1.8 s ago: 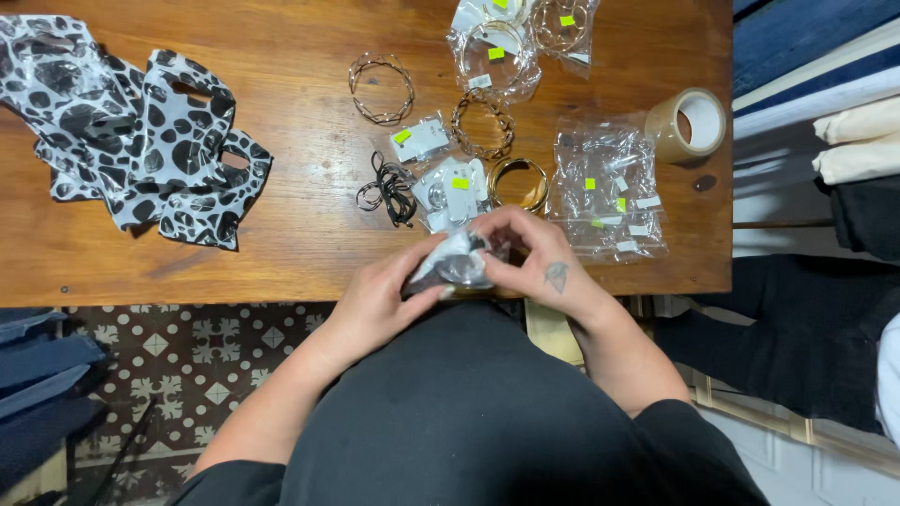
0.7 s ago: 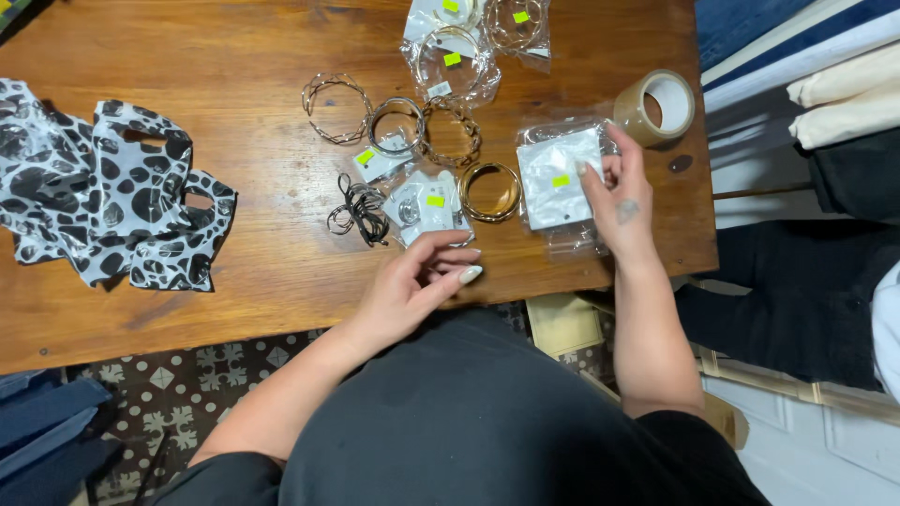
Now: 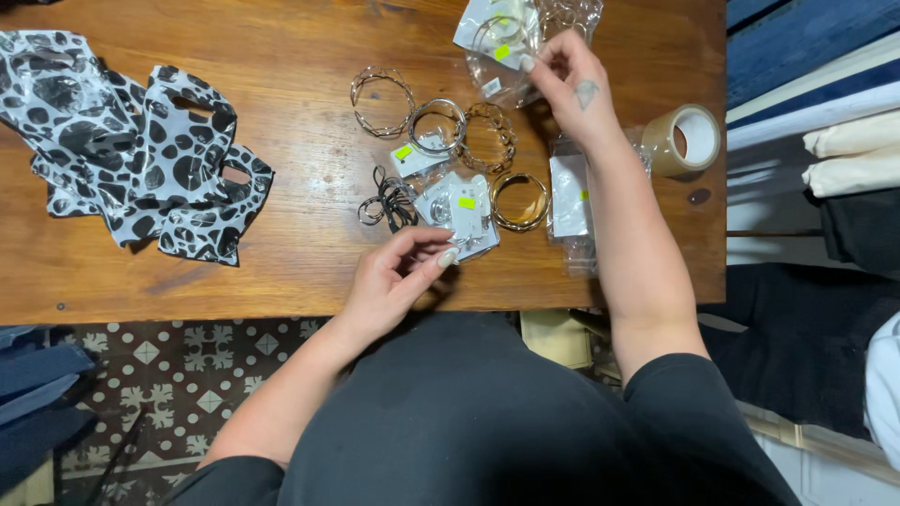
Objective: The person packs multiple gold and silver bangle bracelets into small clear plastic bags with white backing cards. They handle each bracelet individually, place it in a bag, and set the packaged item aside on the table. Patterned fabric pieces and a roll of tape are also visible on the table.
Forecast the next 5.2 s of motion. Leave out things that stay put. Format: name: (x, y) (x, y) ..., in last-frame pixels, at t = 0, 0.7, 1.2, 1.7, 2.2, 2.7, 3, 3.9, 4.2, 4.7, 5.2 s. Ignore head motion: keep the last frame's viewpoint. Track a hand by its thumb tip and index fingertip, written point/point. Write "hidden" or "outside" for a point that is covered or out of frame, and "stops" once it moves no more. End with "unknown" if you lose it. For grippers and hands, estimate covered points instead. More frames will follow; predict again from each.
thin gold bangle: (503, 51) (478, 248) (466, 254) (441, 266) (442, 295) (451, 203) (405, 179) (387, 171) stops
clear bag with white labels: (506, 63) (476, 251) (466, 253) (458, 267) (442, 285) (236, 188) (342, 198) (610, 185) stops
wide gold bangle: (506, 14) (506, 14) (506, 14) (506, 14) (506, 14) (506, 14) (504, 17) (500, 22) (495, 8) (493, 232) (448, 232)
white-backed bag with barcode: (485, 20) (485, 20) (485, 20) (485, 20) (485, 20) (485, 20) (485, 20) (498, 31) (494, 20) (495, 233) (439, 235)
left hand: (446, 260)/(449, 238) (458, 260)/(471, 211) (468, 280)/(463, 226) (418, 248)/(412, 242) (425, 279)/(417, 273) (219, 219)/(203, 234) (295, 222)/(287, 237) (504, 25)/outside (502, 14)/outside (476, 243)/(504, 194) (436, 234)/(424, 217)
right hand: (526, 60)/(542, 65) (496, 232)/(496, 202) (476, 250)/(480, 239) (533, 224)/(565, 204) (491, 295)/(474, 281) (472, 209)/(466, 199) (429, 208)/(427, 178) (654, 183)/(717, 155) (684, 196)/(732, 172) (511, 258)/(505, 226) (527, 260)/(532, 236)

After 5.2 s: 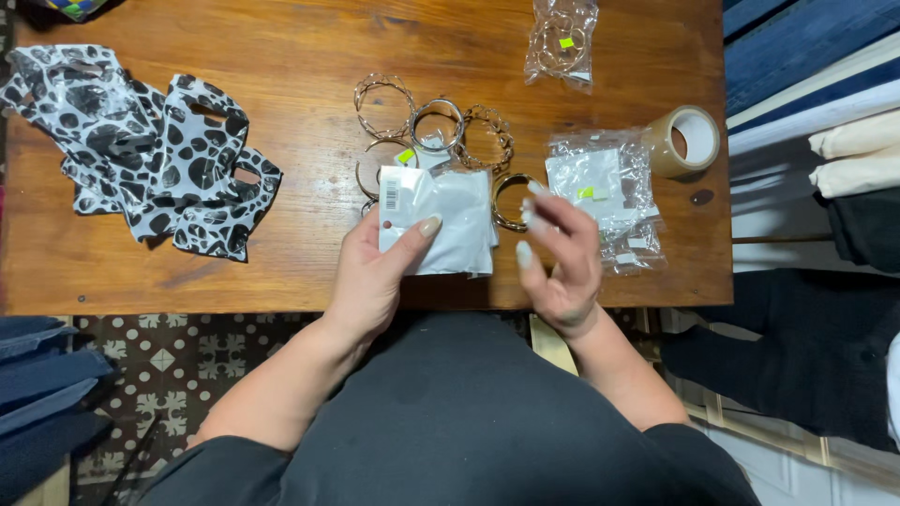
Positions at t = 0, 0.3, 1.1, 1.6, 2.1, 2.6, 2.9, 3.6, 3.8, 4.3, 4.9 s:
wide gold bangle: (447, 222) (444, 217) (445, 226) (457, 242) (467, 217) (409, 171) (385, 168) stops
white-backed bag with barcode: (436, 221) (433, 219) (433, 232) (441, 246) (364, 238) (364, 206) (535, 205) (601, 168) stops
gold wire bangle: (561, 44) (561, 44) (561, 44) (561, 44) (561, 44) (561, 44) (561, 44) (556, 24) (542, 24) (462, 232) (445, 261)
clear bag with green sticker: (561, 45) (561, 45) (561, 45) (561, 45) (561, 45) (561, 45) (561, 45) (554, 35) (542, 35) (462, 228) (448, 263)
left hand: (434, 221)/(423, 206) (437, 217)/(422, 201) (439, 247)/(419, 221) (442, 260)/(431, 230) (370, 238)/(365, 219) (349, 210)/(335, 187) (470, 274)/(452, 217) (450, 260)/(453, 236) (443, 257)/(445, 235) (465, 249)/(453, 196) (439, 287)/(437, 243)
right hand: (522, 246)/(525, 220) (475, 264)/(483, 242) (467, 245)/(489, 208) (511, 238)/(514, 233) (493, 233)/(486, 218) (443, 198)/(436, 174) (550, 218)/(567, 173) (528, 31)/outside (529, 52)/outside (436, 282)/(494, 232) (493, 282)/(482, 285)

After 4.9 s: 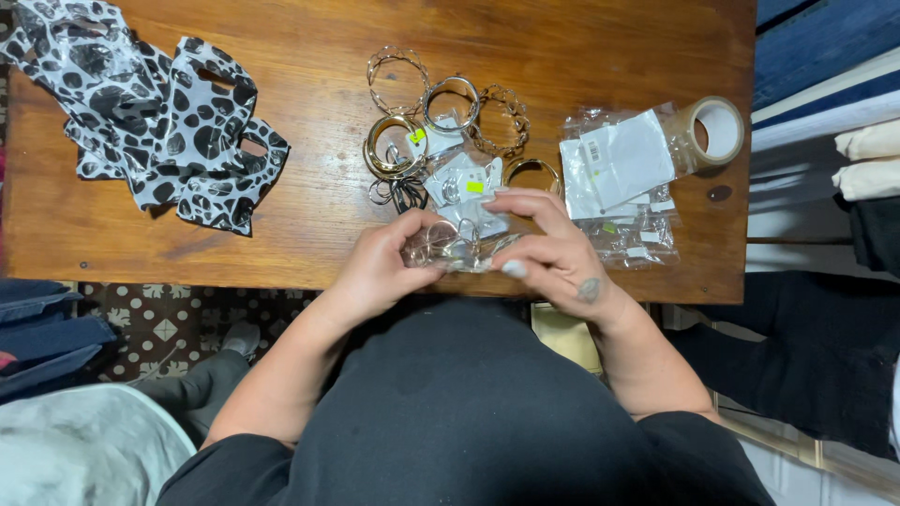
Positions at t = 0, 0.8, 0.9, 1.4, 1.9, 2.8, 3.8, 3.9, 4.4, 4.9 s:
gold wire bangle: (453, 245) (451, 117) (446, 117) (438, 120) stops
clear bag with green sticker: (457, 246) (438, 264) (441, 264) (479, 221) (617, 153) stops
earring packet with green sticker: (474, 193) (474, 193) (474, 193) (474, 193) (474, 193) (474, 193) (474, 193) (474, 193) (474, 191) (514, 178)
left hand: (445, 271)/(446, 225) (421, 303)/(424, 262) (423, 298)/(426, 262) (463, 244)/(453, 231) (458, 263)/(447, 243) (183, 126)/(280, 24) (427, 256)/(399, 270) (426, 256)/(399, 269) (268, 123)/(196, 96) (192, 111)/(117, 80)
right hand: (503, 267)/(491, 270) (449, 107)/(451, 111) (435, 111)/(444, 108) (496, 239)/(523, 202) (662, 175)/(708, 146) (744, 164)/(707, 85) (480, 263)/(494, 280) (479, 264)/(494, 279) (463, 234)/(469, 192) (528, 211)/(527, 181)

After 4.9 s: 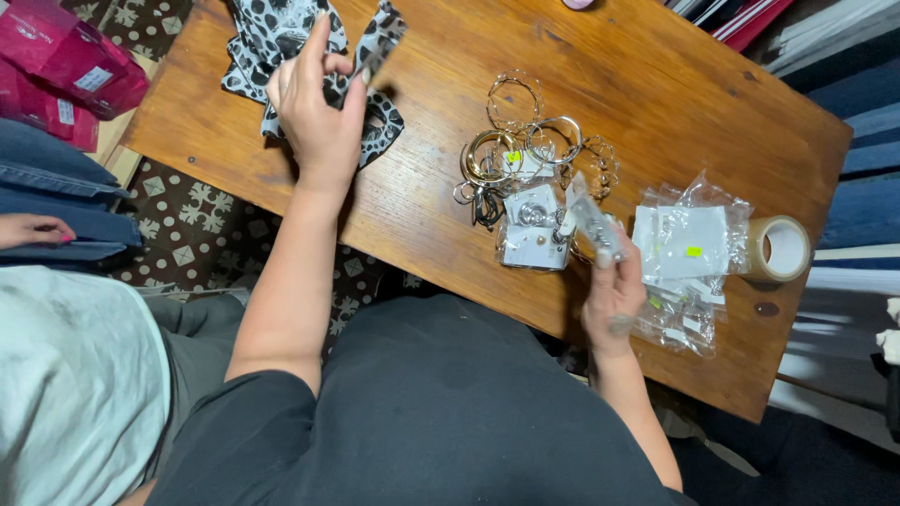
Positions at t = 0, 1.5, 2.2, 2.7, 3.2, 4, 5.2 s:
black-and-white patterned bag: (368, 59) (525, 207) (512, 233) (462, 66) (474, 53) (492, 34) (492, 34)
black-and-white patterned bag: (371, 129) (371, 129) (371, 129) (371, 129) (371, 129) (407, 170) (532, 178)
earring packet with green sticker: (593, 225) (551, 246) hidden hidden hidden hidden hidden
stud earring packet: (534, 246) (534, 246) (534, 246) (534, 246) (534, 246) (529, 249) (541, 226)
left hand: (356, 69)/(322, 22) (544, 261)/(522, 246) (488, 226)/(482, 233) (436, 7)/(415, 45) unknown
right hand: (604, 256)/(610, 230) (546, 261)/(559, 241) (514, 263)/(516, 238) (616, 257)/(604, 232) (605, 284)/(594, 271) (542, 272)/(542, 239) (551, 255)/(554, 247)

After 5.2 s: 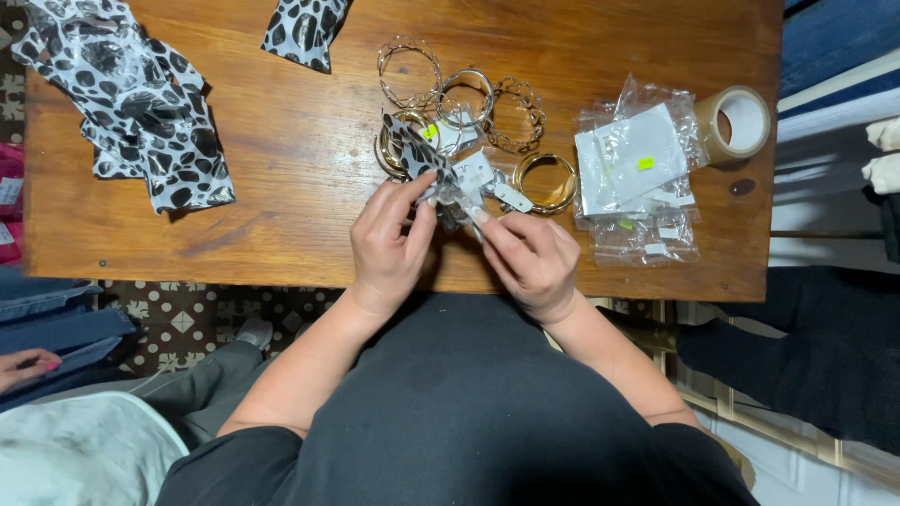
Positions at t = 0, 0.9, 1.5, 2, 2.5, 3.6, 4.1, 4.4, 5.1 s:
black-and-white patterned bag: (422, 166) (412, 182) (413, 160) (453, 233) (386, 206) (280, 10) stops
black-and-white patterned bag: (183, 148) (183, 148) (183, 148) (183, 148) (183, 148) (183, 148) (183, 148) (164, 139) (404, 198)
stud earring packet: (464, 201) (480, 203) (492, 223) (489, 229) hidden hidden hidden hidden hidden
small white earring card: (512, 197) (512, 197) (512, 197) (512, 197) (512, 197) (494, 188) (489, 190) (503, 194) (495, 170)
left hand: (428, 196)/(434, 178) (468, 211)/(468, 201) (469, 232)/(478, 214) (470, 238)/(469, 213) (468, 249)/(475, 226) (304, 16)/outside (299, 72)/(203, 22) (211, 154)/(123, 136) (424, 220)/(362, 167)
right hand: (482, 230)/(481, 221) (486, 220)/(483, 211) (485, 215)/(483, 197) (499, 224)/(456, 217) (471, 237)/(449, 228) (522, 238)/(511, 201) (512, 238)/(503, 208) (522, 217)/(530, 198) (490, 168)/(494, 155)

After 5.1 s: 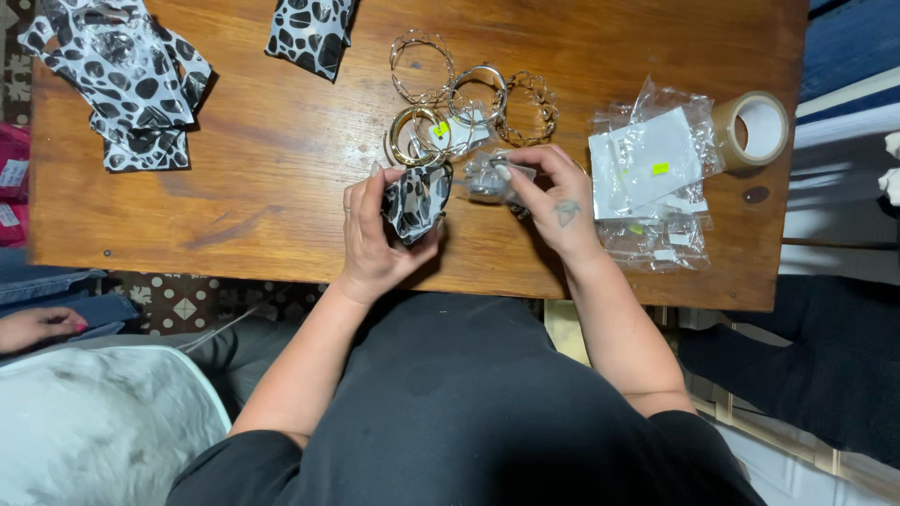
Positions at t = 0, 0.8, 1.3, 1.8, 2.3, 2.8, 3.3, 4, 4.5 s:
black-and-white patterned bag: (309, 31) (309, 31) (309, 31) (309, 31) (309, 31) (309, 31) outside outside outside
black-and-white patterned bag: (416, 201) (452, 203) (459, 211) (458, 236) (328, 76) (346, 65) (362, 63) stops
black-and-white patterned bag: (120, 67) (120, 67) (120, 67) (120, 67) (120, 67) (120, 67) (120, 67) (100, 23) (452, 155)
small white earring card: (509, 174) (523, 198) (486, 222) hidden hidden hidden hidden hidden hidden
clear packet with white earring card: (487, 180) (486, 216) (485, 218) (483, 220) (482, 222) (484, 221) (540, 205) (518, 224) (536, 231)
left hand: (435, 222)/(375, 168) (439, 220)/(413, 175) (463, 235)/(425, 181) (467, 265)/(465, 203) (313, 38)/(310, 21) (321, 19)/(325, 19) (347, 28)/outside (139, 75)/(117, 40) (431, 191)/(424, 180)
right hand: (503, 171)/(508, 158) (510, 200)/(521, 176) (475, 238)/(497, 194) (480, 254)/(473, 243) (523, 223)/(526, 202) (483, 240)/(479, 218) (563, 217)/(555, 199) (517, 244)/(524, 222) (531, 245)/(541, 222)

